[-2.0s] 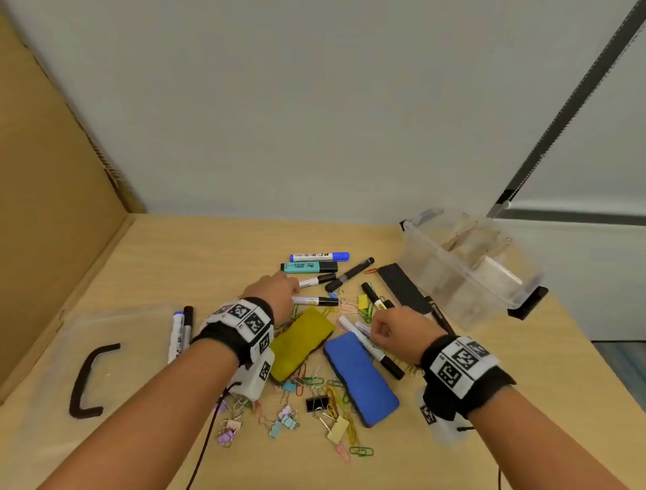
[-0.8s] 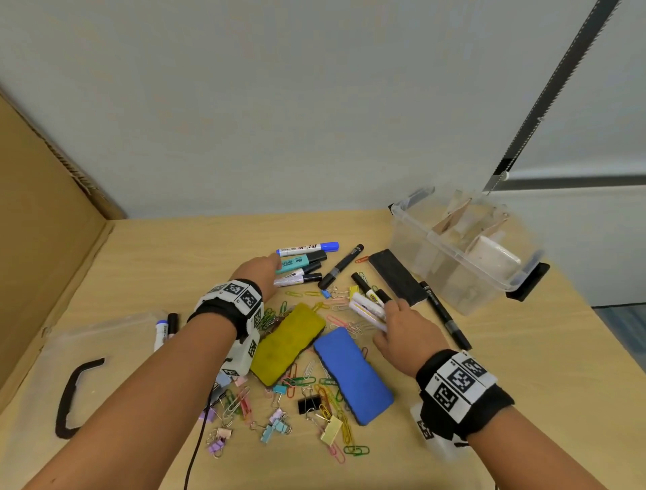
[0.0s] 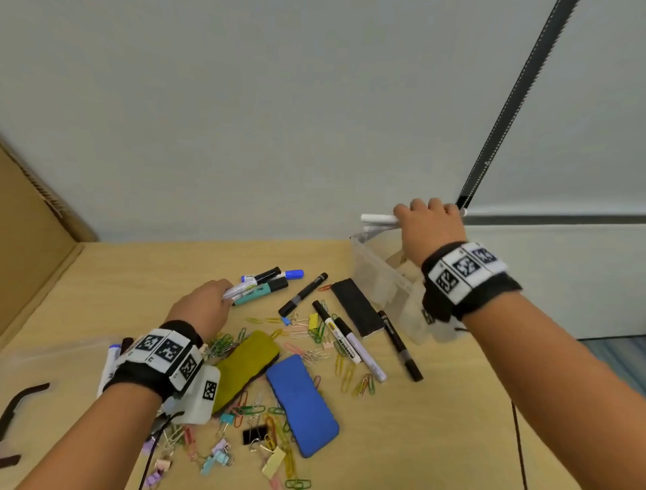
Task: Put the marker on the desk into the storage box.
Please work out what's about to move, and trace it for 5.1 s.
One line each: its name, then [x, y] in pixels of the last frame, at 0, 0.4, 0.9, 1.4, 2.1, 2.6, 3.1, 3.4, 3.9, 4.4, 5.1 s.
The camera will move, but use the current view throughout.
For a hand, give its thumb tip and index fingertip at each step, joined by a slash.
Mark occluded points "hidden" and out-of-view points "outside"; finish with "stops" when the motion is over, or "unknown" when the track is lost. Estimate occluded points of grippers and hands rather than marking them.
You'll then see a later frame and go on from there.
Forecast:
pair of thin white markers with black caps: [252, 283] [271, 287] [292, 283] [397, 232] hidden hidden hidden hidden hidden hidden hidden
bunch of white markers: [389, 219] [383, 248] hidden hidden hidden hidden hidden hidden hidden hidden hidden
black marker: [400, 346] [400, 346] [400, 346] [400, 346] [400, 346] [386, 320] [412, 322] [444, 232] [389, 236] [394, 253] hidden
lavender marker with black cap: [359, 349] [359, 349] [359, 349] [359, 349] [359, 349] [369, 364] [373, 365] [356, 306] [296, 303] [301, 284] hidden
left hand: [229, 295]/[233, 291] [248, 299]/[250, 293] [274, 299]/[275, 292] [374, 248]/[377, 226] [387, 241]/[392, 234] [373, 355]/[380, 347] [375, 353]/[375, 344] [365, 311]/[369, 301] [293, 304]/[298, 299] [288, 294]/[294, 274] [376, 259]/[386, 262]
right hand: [408, 224]/[396, 214] [404, 255]/[396, 249] [422, 245]/[411, 234] [453, 272]/[470, 253] [455, 274]/[468, 254] [398, 339]/[394, 328] [417, 316]/[422, 316] [454, 237]/[456, 222] [392, 225]/[395, 233] [427, 238]/[423, 230] [439, 273]/[469, 258]

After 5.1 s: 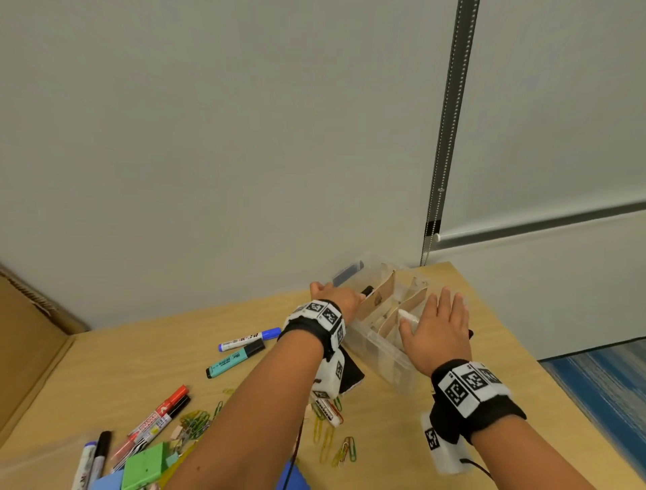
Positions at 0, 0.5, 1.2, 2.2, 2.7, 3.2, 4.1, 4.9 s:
black marker: [279, 354] [279, 354] [286, 345] [229, 350] [222, 331] [248, 334] [367, 289] hidden
white paint marker with black cap: [329, 411] [329, 411] [305, 387] [298, 355] hidden hidden hidden hidden
left hand: [342, 308]/[355, 308] [280, 338]/[291, 332] [263, 363]/[261, 362] [228, 340]/[225, 335] [223, 338]/[226, 327] [244, 348]/[246, 318] [354, 288]/[362, 287] [224, 367]/[229, 349]
right hand: [403, 315]/[434, 292] [409, 319]/[426, 294] [316, 403]/[319, 385] [302, 347]/[310, 347] [354, 287]/[349, 276] [392, 297]/[390, 278] [399, 312]/[419, 290] [287, 329]/[284, 310]

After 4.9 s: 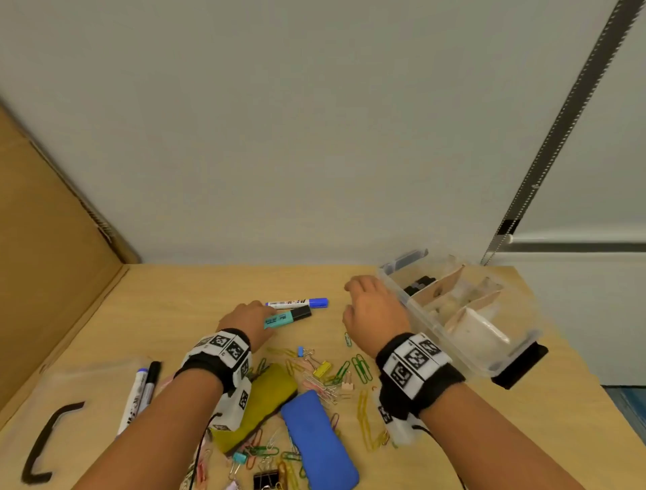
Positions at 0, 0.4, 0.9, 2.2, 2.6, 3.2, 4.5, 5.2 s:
white marker with blue cap: [297, 304] [293, 302] [312, 278] hidden hidden hidden hidden hidden
teal highlighter with black cap: [286, 317] [285, 321] [284, 321] [302, 312] [408, 270] [427, 280] [418, 287] [418, 287]
red marker: [198, 361] [198, 361] [198, 361] [198, 361] [198, 361] [198, 361] [211, 354] [182, 326]
striped white marker with black cap: [203, 370] [203, 370] [203, 370] [203, 370] [203, 370] [203, 370] [203, 370] [221, 354]
left hand: [272, 326]/[277, 309] [265, 323]/[269, 322] [262, 326]/[267, 325] [294, 325]/[294, 311] [396, 288]/[395, 268] [418, 280]/[404, 291] [178, 369]/[199, 351] [164, 353]/[175, 332]
right hand: [349, 303]/[345, 282] [328, 319]/[310, 296] [325, 281]/[327, 278] [448, 277]/[451, 271] [477, 309]/[516, 292] [470, 310]/[508, 290] [246, 365]/[227, 350] [230, 340]/[234, 334]

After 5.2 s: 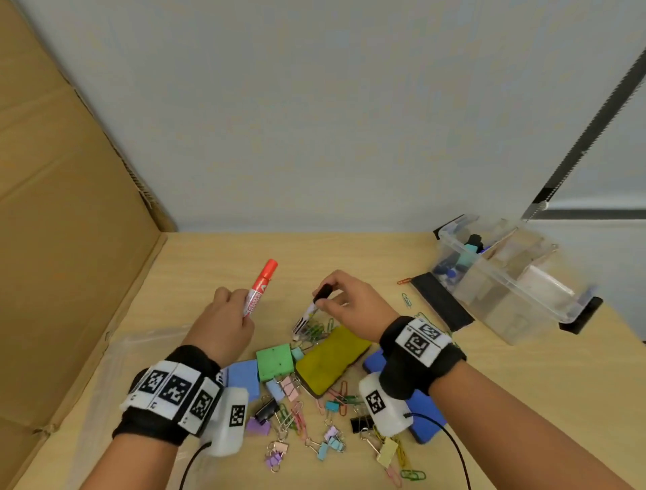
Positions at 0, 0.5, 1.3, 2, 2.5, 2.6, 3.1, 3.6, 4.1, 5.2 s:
red marker: [258, 288] [361, 309] [362, 314] [497, 225] hidden hidden hidden hidden hidden hidden
striped white marker with black cap: [312, 311] [500, 215] [484, 240] hidden hidden hidden hidden hidden hidden hidden
white marker with blue cap: [216, 360] [216, 360] [216, 360] [216, 360] [216, 360] [216, 360] [216, 360] [216, 360] [219, 376] [310, 296]
grey marker with black cap: [222, 346] [222, 346] [222, 346] [222, 346] [222, 346] [222, 346] [222, 346] [222, 346] [232, 363] [469, 213]
left hand: [249, 314]/[251, 294] [353, 340]/[349, 328] [355, 336]/[354, 326] [474, 244]/[476, 218] [477, 249]/[484, 250] [477, 247]/[491, 238] [376, 315]/[385, 294] [202, 361]/[202, 356] [229, 361]/[213, 366] [310, 305]/[310, 296]
right hand: [319, 298]/[320, 293] [514, 199]/[524, 190] [495, 218]/[487, 217] [538, 264]/[562, 246] [538, 263]/[561, 244] [538, 263]/[561, 244] [536, 269]/[547, 242] [321, 325]/[315, 325] [237, 345]/[218, 323] [482, 208]/[492, 191]

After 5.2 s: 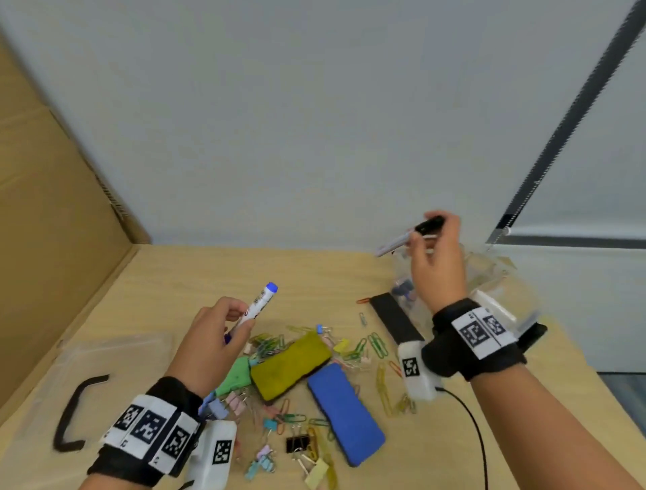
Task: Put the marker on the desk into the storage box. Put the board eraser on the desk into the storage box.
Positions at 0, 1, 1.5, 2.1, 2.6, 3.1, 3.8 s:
white marker with blue cap: [252, 311] [355, 279] [443, 257] [440, 270] stops
grey marker with black cap: [409, 236] [425, 265] stops
blue board eraser: [346, 414] [346, 414] [346, 414] [346, 414] [352, 424] [355, 427] [311, 323]
left hand: [249, 320]/[250, 312] [356, 289]/[369, 267] [439, 258]/[443, 253] [425, 261]/[434, 242] [336, 397]/[364, 372] [333, 408]/[363, 386] [311, 334]/[318, 316]
right hand: [416, 232]/[425, 217] [493, 273]/[492, 263] [489, 291]/[506, 276] [495, 294]/[503, 278] [476, 295]/[486, 269] [391, 339]/[398, 313] [408, 309]/[424, 294]

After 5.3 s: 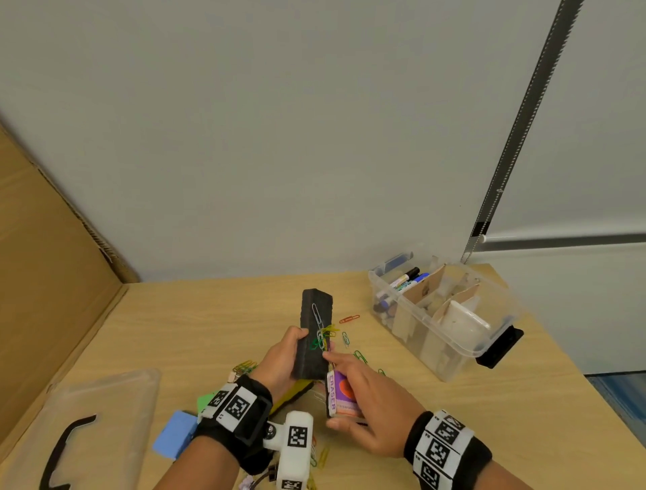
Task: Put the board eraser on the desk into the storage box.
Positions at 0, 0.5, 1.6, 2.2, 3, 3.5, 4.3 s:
blue board eraser: [313, 334] [309, 333] [306, 331] [309, 333] [321, 341] [354, 378] [380, 395]
black board eraser with purple label: [342, 392] [347, 401] [351, 394] [356, 394] [367, 369] [372, 378] [393, 388]
yellow board eraser: [294, 393] [294, 393] [294, 393] [294, 393] [294, 393] [294, 393] [279, 369]
left hand: [302, 328]/[323, 337] [300, 328]/[324, 336] [294, 324]/[322, 331] [299, 326]/[324, 335] [316, 334]/[330, 348] [362, 384]/[351, 358] [289, 364]/[283, 338]
right hand: [325, 420]/[325, 360] [329, 429]/[334, 377] [333, 421]/[336, 364] [338, 420]/[341, 365] [351, 388]/[350, 347] [335, 345]/[353, 328] [355, 375]/[367, 349]

